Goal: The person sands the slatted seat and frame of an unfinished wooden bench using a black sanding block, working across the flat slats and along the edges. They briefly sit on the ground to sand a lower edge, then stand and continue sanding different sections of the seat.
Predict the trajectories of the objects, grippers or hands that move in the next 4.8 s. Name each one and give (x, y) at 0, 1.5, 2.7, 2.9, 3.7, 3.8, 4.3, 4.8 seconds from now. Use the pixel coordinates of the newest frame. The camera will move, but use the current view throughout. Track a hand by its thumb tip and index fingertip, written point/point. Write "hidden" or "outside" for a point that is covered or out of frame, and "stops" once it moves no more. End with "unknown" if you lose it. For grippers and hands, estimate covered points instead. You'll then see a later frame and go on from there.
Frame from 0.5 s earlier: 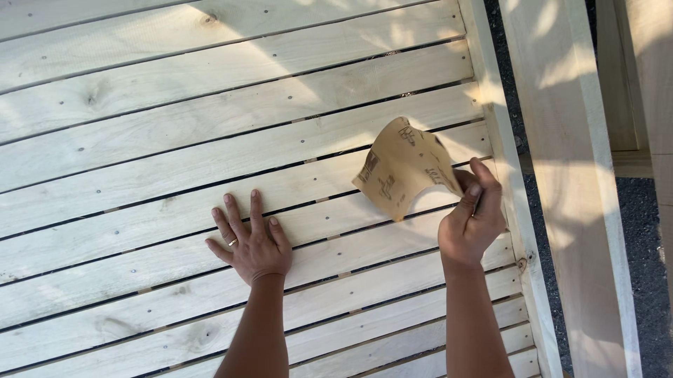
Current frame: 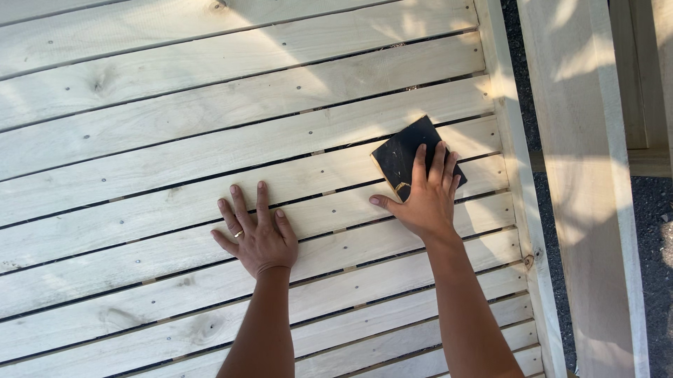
black sandpaper sheet with tan backing: (417, 160) (293, 173) (295, 114) (457, 64) (304, 193) (378, 168) (382, 224) (333, 236)
left hand: (277, 211)/(262, 184) (280, 211)/(246, 184) (277, 214)/(246, 189) (279, 213)/(248, 188) (276, 216)/(242, 189) (275, 215)/(243, 188) (273, 213)/(241, 186) (273, 199)/(250, 167)
right hand: (372, 201)/(431, 143) (290, 210)/(273, 174) (298, 144)/(280, 110) (417, 81)/(425, 46) (320, 226)/(294, 196) (371, 201)/(356, 169) (382, 253)/(365, 220) (330, 264)/(312, 235)

